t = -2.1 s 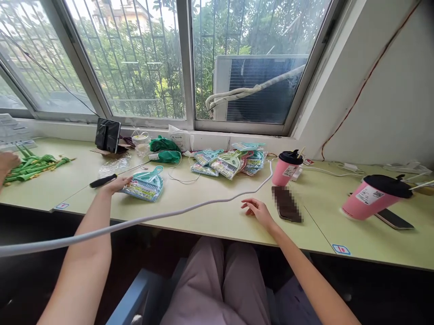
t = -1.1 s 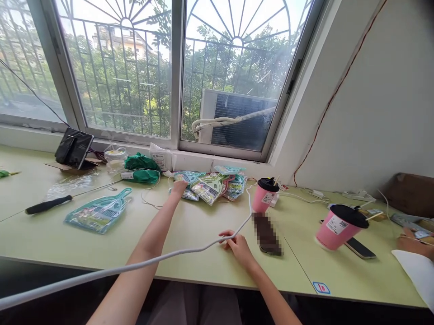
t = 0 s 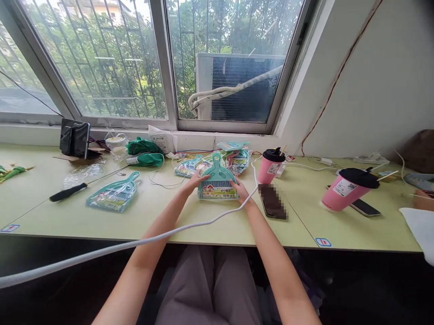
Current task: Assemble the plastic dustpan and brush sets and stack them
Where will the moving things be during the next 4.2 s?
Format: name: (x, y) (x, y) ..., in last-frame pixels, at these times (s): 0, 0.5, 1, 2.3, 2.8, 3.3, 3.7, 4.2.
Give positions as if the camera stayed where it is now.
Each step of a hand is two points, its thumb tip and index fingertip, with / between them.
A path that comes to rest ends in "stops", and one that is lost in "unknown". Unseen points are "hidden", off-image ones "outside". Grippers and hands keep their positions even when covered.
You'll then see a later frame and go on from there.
teal plastic dustpan: (218, 181) (215, 183) (216, 184) (205, 181) (201, 173) (208, 173) (213, 177) (215, 177)
teal hand brush with blue bristles: (217, 177) (214, 180) (215, 179) (204, 176) (199, 170) (205, 170) (211, 173) (213, 173)
colorful paper label card: (219, 191) (212, 194) (211, 194) (208, 188) (208, 179) (214, 181) (219, 184) (222, 185)
clear plastic bag: (218, 181) (215, 183) (216, 184) (205, 181) (202, 173) (208, 173) (213, 176) (214, 176)
right hand: (229, 179)/(226, 175) (212, 197)/(208, 192) (216, 191)/(214, 193) (215, 193)/(215, 197) (213, 190)/(210, 193) (216, 184)/(218, 187) (220, 183)/(226, 190) (224, 183)/(231, 190)

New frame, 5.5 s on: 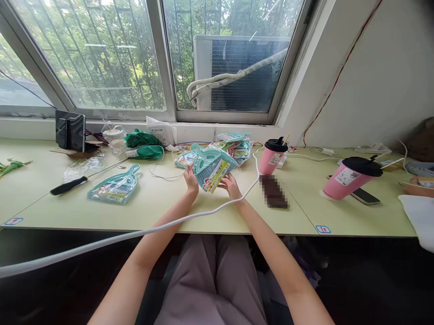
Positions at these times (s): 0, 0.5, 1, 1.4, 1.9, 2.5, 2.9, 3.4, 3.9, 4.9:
teal plastic dustpan: (213, 167) (215, 173) (224, 164) (218, 169) (213, 173) (216, 185) (219, 187) (221, 179) (209, 180) (197, 185)
teal hand brush with blue bristles: (210, 164) (211, 170) (222, 160) (215, 165) (212, 170) (217, 182) (219, 182) (219, 175) (242, 180) hidden
colorful paper label card: (218, 175) (221, 178) (232, 172) (225, 176) (241, 182) hidden hidden hidden hidden hidden
clear plastic bag: (205, 162) (188, 164) (165, 166) (141, 169) stops
left hand: (188, 163)/(196, 161) (173, 165)/(181, 163) unknown
right hand: (222, 177)/(219, 171) (221, 176)/(224, 174) (230, 173)/(233, 171) (228, 173)/(227, 176) (248, 171)/(250, 169) (227, 171)/(223, 172) (230, 170)/(227, 180) (223, 169)/(221, 174) (249, 166)/(241, 173) unknown

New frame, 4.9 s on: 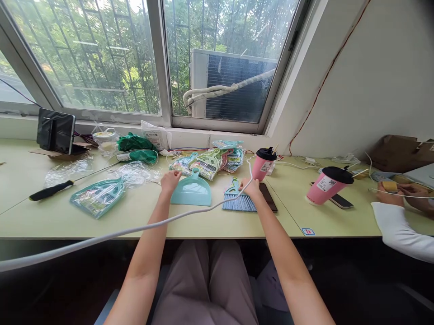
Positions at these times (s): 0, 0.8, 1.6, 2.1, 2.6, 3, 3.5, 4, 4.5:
teal plastic dustpan: (192, 190) (196, 183) (204, 187) (208, 189) (206, 187) (205, 189) (210, 188) (209, 186) (198, 174)
teal hand brush with blue bristles: hidden (237, 197) (205, 182) (208, 183) (206, 183) (206, 185) (210, 184) (209, 183) (197, 172)
left hand: (182, 173)/(180, 176) (191, 170)/(190, 171) (208, 181)/(205, 176) (206, 179)/(202, 176) (207, 185)/(204, 181) (206, 184)/(204, 181) (211, 185)/(209, 180) (210, 185)/(208, 179) (194, 172)/(191, 169)

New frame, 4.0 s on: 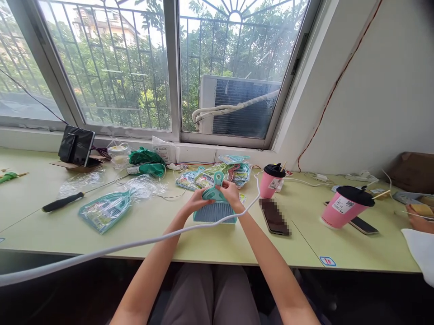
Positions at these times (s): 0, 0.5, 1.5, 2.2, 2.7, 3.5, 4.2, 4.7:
teal plastic dustpan: (216, 203) (205, 190) (204, 190) (207, 186) (213, 187) (220, 188) (240, 184) (231, 184)
teal hand brush with blue bristles: (216, 200) (203, 187) (202, 188) (204, 184) (211, 183) (218, 184) (239, 180) (229, 180)
colorful paper label card: (242, 200) (240, 208) (221, 190) (213, 194) (219, 196) (225, 195) (245, 192) (238, 191)
clear plastic bag: (144, 188) (144, 188) (144, 188) (144, 188) (144, 188) (144, 188) (192, 193) (196, 202)
left hand: (217, 202)/(215, 196) (201, 187)/(198, 185) (202, 188)/(198, 185) (207, 192)/(198, 182) (213, 193)/(205, 182) (174, 182)/(169, 179) (203, 212)/(208, 211) (210, 206)/(205, 195)
right hand: (215, 186)/(215, 185) (235, 213)/(233, 204) (218, 207)/(213, 200) (211, 197)/(208, 191) (220, 190)/(218, 189) (224, 190)/(224, 189) (243, 189)/(243, 186) (236, 188)/(236, 185)

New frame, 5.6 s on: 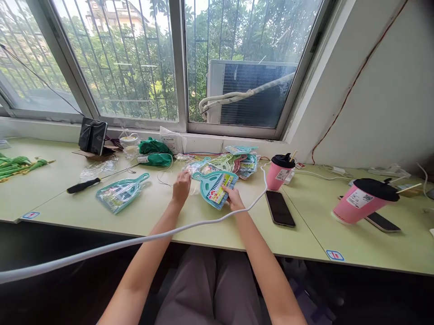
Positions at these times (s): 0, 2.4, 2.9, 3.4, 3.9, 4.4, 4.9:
colorful paper label card: (221, 190) hidden hidden (219, 189) (214, 190) (219, 189) (212, 193)
clear plastic bag: (190, 170) (171, 185) (169, 184) (177, 177) (184, 163) (191, 165) (194, 165)
left hand: (189, 177)/(192, 177) (188, 189)/(194, 185) (182, 185)/(185, 183) (186, 178)/(190, 177) (191, 175)/(192, 174) (199, 180)/(202, 181) (203, 181)/(204, 181)

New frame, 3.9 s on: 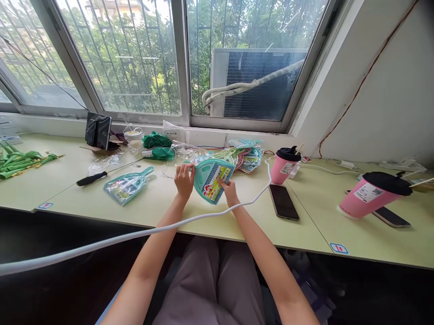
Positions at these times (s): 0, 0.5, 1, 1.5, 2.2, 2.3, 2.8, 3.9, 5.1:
teal plastic dustpan: (212, 179) (217, 177) (212, 181) (221, 173) (225, 168) (225, 168) (223, 169) (225, 165) (229, 166)
teal hand brush with blue bristles: (209, 175) (214, 174) (208, 178) (218, 168) (223, 163) (223, 164) (221, 165) (223, 161) (227, 162)
colorful paper label card: (217, 183) (222, 182) (215, 186) (226, 179) (231, 176) (231, 176) (228, 176) (231, 176) (234, 175)
clear plastic bag: (186, 156) (194, 158) (197, 158) (209, 155) (209, 152) (209, 152) (204, 149) (218, 152) (220, 154)
left hand: (194, 168)/(195, 167) (202, 173)/(205, 174) (206, 174)/(207, 174) (207, 170)/(211, 168) (211, 174)/(211, 171) (213, 176)/(211, 171) (207, 173)/(202, 167) (213, 177)/(214, 173) (211, 180)/(212, 166)
right hand: (216, 179)/(216, 179) (221, 177)/(221, 177) (215, 180)/(215, 180) (228, 174)/(228, 174) (234, 173)/(232, 169) (234, 174)/(232, 170) (232, 174)/(230, 170) (234, 173)/(232, 168) (237, 172)/(235, 169)

